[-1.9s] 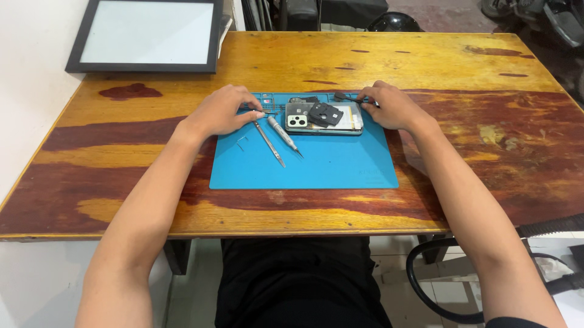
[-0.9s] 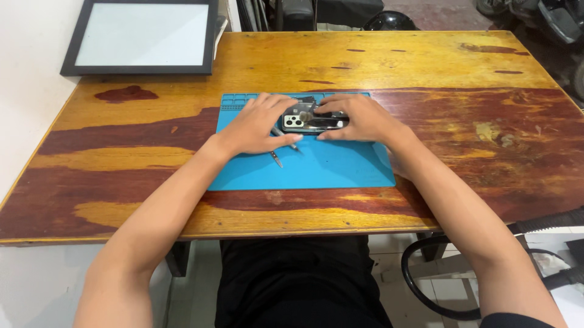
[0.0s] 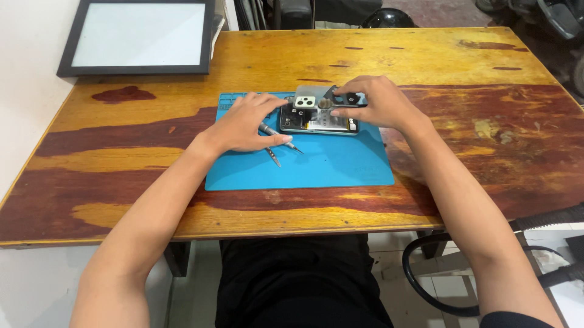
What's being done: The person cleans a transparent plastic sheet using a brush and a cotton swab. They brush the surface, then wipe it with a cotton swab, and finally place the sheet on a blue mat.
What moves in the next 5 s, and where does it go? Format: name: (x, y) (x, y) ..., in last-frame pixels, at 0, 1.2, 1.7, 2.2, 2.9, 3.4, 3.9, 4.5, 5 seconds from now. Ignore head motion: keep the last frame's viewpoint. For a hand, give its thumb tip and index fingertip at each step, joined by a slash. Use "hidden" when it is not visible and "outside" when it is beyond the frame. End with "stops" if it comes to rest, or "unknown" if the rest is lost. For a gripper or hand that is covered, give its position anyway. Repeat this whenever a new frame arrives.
black cleaning brush: (347, 106) (334, 112) (335, 109) (355, 92) (333, 108) (331, 107) (316, 94) (312, 121) (315, 101)
transparent plastic sheet: (319, 97) (305, 103) (295, 103) (271, 97) (254, 108) (255, 109) (275, 126) (282, 130) (280, 130)
opened phone body with battery: (318, 120) (318, 120) (318, 120) (318, 120) (314, 117) (313, 131) stops
pale camera lens cover: (305, 102) (287, 107) (284, 120) (284, 120) (284, 119) (282, 145) stops
black motherboard cover: (343, 96) (325, 106) (334, 110) (337, 149) stops
left hand: (287, 143)/(285, 103) (290, 137)/(276, 90) (274, 101)/(274, 83) (238, 67)/(244, 60) (236, 67)/(244, 66) (235, 70)/(243, 70) (263, 75)/(272, 89) (246, 72)/(274, 78) (244, 70)/(275, 82)
right hand: (334, 118)/(337, 95) (318, 129)/(319, 101) (323, 115)/(325, 116) (336, 102)/(341, 113) (322, 140)/(332, 103) (330, 121)/(331, 105) (318, 100)/(317, 91) (311, 127)/(312, 129) (320, 107)/(328, 120)

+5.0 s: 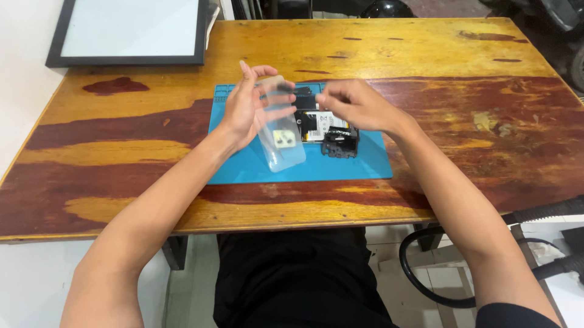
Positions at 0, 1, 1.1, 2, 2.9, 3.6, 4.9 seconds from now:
black cleaning brush: (315, 95) (289, 116) (289, 123) (303, 106) hidden (276, 95) (293, 97)
transparent plastic sheet: (279, 124) (278, 128) (276, 128) (266, 124) (225, 121) (259, 126) (262, 117)
left hand: (243, 62)/(274, 75) (250, 65)/(297, 69) (251, 66)/(295, 70) (232, 59)/(283, 66) (183, 40)/(234, 65) (237, 63)/(253, 58) (223, 55)/(278, 66)
right hand: (320, 101)/(328, 114) (297, 119)/(303, 125) (302, 127)/(308, 134) (309, 119)/(321, 126) outside/(256, 248) (291, 98)/(299, 113) (297, 110)/(311, 116)

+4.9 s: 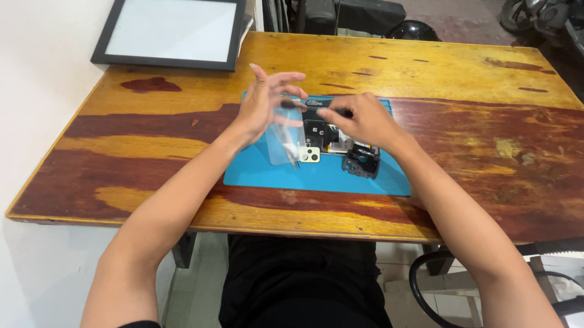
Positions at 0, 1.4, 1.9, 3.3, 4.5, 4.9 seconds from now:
black cleaning brush: (316, 108) (314, 142) (314, 120) (325, 105) (299, 94) (303, 94)
transparent plastic sheet: (285, 126) (294, 127) (280, 122) (280, 116) (280, 128) (277, 135)
left hand: (254, 66)/(304, 78) (269, 67)/(315, 87) (248, 59)/(297, 77) (245, 53)/(292, 73) (269, 68)/(314, 79) (257, 60)/(316, 99)
right hand: (319, 121)/(331, 128) (321, 138)/(343, 143) (317, 133)/(338, 138) (330, 106)/(352, 126) (305, 99)/(329, 119) (307, 99)/(329, 114)

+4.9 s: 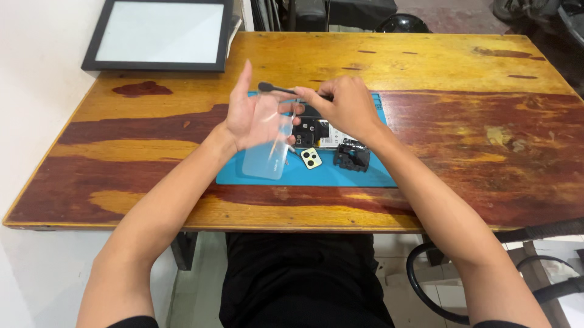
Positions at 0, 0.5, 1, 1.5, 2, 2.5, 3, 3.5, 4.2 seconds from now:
black cleaning brush: (293, 92) (288, 115) (280, 137) (280, 143) (281, 142) (304, 135) (305, 124) (278, 166) (253, 189)
transparent plastic sheet: (269, 135) (271, 130) (267, 126) (263, 121) (261, 119) (253, 108) (256, 104) (263, 95) (292, 92)
left hand: (245, 60)/(306, 97) (227, 61)/(306, 88) (247, 68)/(292, 78) (237, 66)/(280, 70) (235, 63)/(280, 69) (215, 54)/(263, 52) (206, 53)/(245, 56) (230, 53)/(236, 69) (255, 63)/(262, 79)
right hand: (297, 97)/(320, 111) (295, 113)/(322, 128) (286, 134)/(310, 137) (286, 139)/(314, 143) (288, 139)/(311, 141) (306, 138)/(334, 137) (306, 139)/(324, 132) (289, 167)/(276, 140) (270, 185)/(236, 155)

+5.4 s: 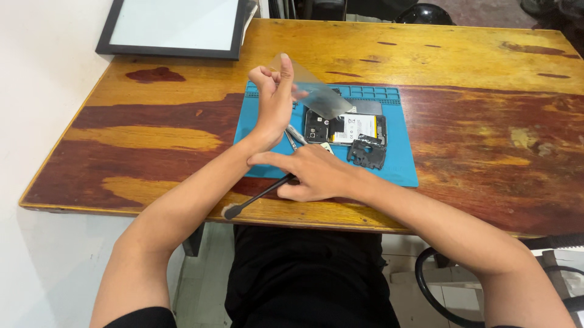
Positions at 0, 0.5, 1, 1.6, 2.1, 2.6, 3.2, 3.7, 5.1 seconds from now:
black cleaning brush: (261, 194) (263, 196) (266, 196) (273, 187) (265, 203) (318, 105) (327, 104) (330, 113) (334, 106)
transparent plastic sheet: (310, 89) (308, 88) (309, 88) (306, 87) (309, 89) (297, 99) (292, 100) (291, 98) (245, 88)
left hand: (285, 60)/(275, 71) (284, 59)/(272, 71) (286, 63)/(274, 72) (284, 59)/(272, 68) (291, 65)/(276, 73) (288, 56)/(273, 64) (287, 59)/(275, 67) (286, 57)/(273, 65) (231, 37)/(238, 45)
right hand: (285, 187)/(252, 159) (286, 187)/(254, 152) (286, 189)/(252, 156) (294, 179)/(260, 146) (288, 194)/(248, 159) (327, 106)/(340, 113) (331, 106)/(353, 110) (336, 113)/(359, 116) (333, 150)/(338, 113)

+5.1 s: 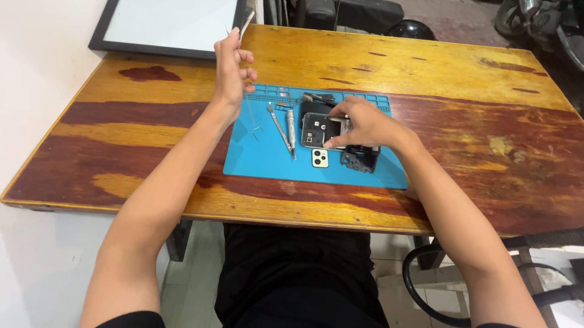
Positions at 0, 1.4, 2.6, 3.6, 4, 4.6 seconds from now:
transparent plastic sheet: (245, 87) (261, 97) (248, 89) (253, 90) (277, 100) (254, 133)
opened phone body with battery: (336, 132) (415, 119) (418, 126) stops
silver screwdriver and tweezers: (286, 129) (286, 129) (286, 128) (315, 111) (319, 96) (326, 100)
left hand: (235, 36)/(240, 44) (254, 50)/(262, 59) (236, 46)/(259, 48) (224, 37)/(275, 49) (255, 49)/(290, 44) (280, 98)/(294, 105)
right hand: (329, 151)/(334, 115) (404, 111)/(423, 113) (286, 148)/(294, 132) (335, 122)/(335, 121) (331, 105)/(334, 105) (335, 104)/(337, 105)

